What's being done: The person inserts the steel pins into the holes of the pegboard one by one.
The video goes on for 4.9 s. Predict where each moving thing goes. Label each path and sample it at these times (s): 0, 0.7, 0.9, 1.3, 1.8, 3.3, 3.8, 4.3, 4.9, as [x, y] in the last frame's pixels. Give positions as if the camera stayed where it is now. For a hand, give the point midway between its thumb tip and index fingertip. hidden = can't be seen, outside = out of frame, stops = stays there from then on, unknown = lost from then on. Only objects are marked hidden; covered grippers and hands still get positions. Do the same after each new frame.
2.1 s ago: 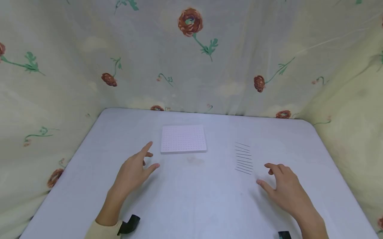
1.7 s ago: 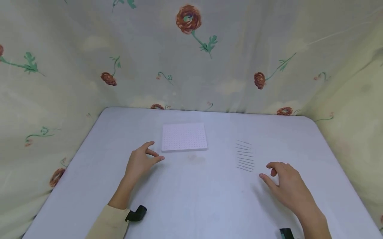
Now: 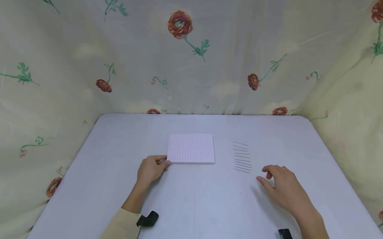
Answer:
thin steel pin: [242, 171] [242, 171] [242, 171] [242, 171] [242, 171] [240, 171] [233, 162] [222, 157] [219, 146]
right hand: [260, 171] [260, 171] [261, 172] [259, 173] [256, 174] [248, 172] [240, 162] [229, 154] [225, 136]

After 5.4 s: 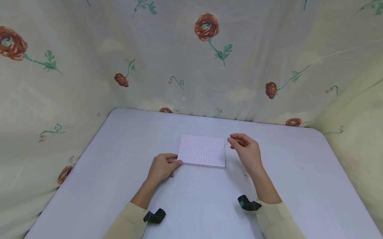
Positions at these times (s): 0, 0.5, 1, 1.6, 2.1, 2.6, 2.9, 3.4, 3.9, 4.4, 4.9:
thin steel pin: [225, 145] [214, 139] [203, 136] [197, 140] [195, 142] stops
right hand: [230, 136] [218, 132] [208, 130] [202, 134] [200, 137] [200, 140] [200, 140] [201, 141] [213, 139] [230, 146] [252, 156]

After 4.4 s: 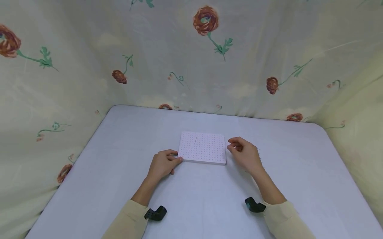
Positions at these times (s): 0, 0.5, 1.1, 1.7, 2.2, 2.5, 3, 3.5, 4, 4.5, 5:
thin steel pin: hidden [254, 173] [254, 173] [254, 173] [254, 173] [254, 173] [253, 174] [252, 174] [253, 168] [251, 160] [249, 159]
right hand: [230, 142] [253, 153] [266, 170] [265, 174] [263, 174] [261, 173] [259, 173] [259, 174] [260, 170] [257, 155] [255, 151]

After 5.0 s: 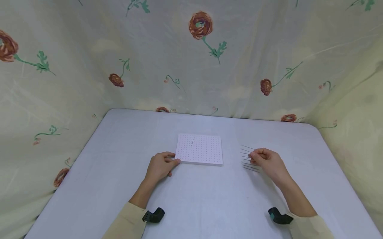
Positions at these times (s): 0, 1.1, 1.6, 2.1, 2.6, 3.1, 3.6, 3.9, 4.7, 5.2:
thin steel pin: [245, 159] [229, 149] [214, 146] [205, 147] [201, 146] [197, 146] [196, 146] stops
right hand: [251, 152] [233, 140] [220, 138] [212, 139] [208, 140] [204, 141] [203, 141] [203, 140] [200, 142] [199, 143]

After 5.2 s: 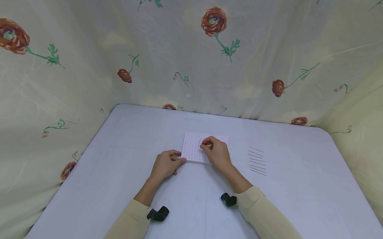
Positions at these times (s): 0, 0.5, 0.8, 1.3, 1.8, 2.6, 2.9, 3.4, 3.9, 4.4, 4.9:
right hand: [206, 143] [216, 141] [226, 141] [246, 147] [266, 157] [273, 174] [272, 175] [271, 176] [267, 174] stops

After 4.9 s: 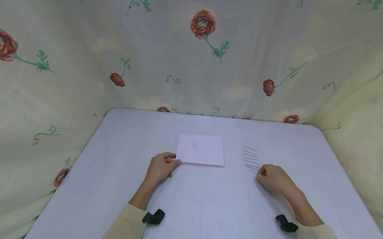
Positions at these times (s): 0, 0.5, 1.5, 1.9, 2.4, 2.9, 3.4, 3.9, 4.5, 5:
thin steel pin: [252, 169] [252, 167] [247, 157] [241, 158] [228, 153] [213, 151] [203, 148] [199, 148] stops
right hand: [259, 173] [258, 168] [253, 150] [246, 148] [232, 143] [217, 143] [210, 142] [205, 143] [205, 143] [203, 145]

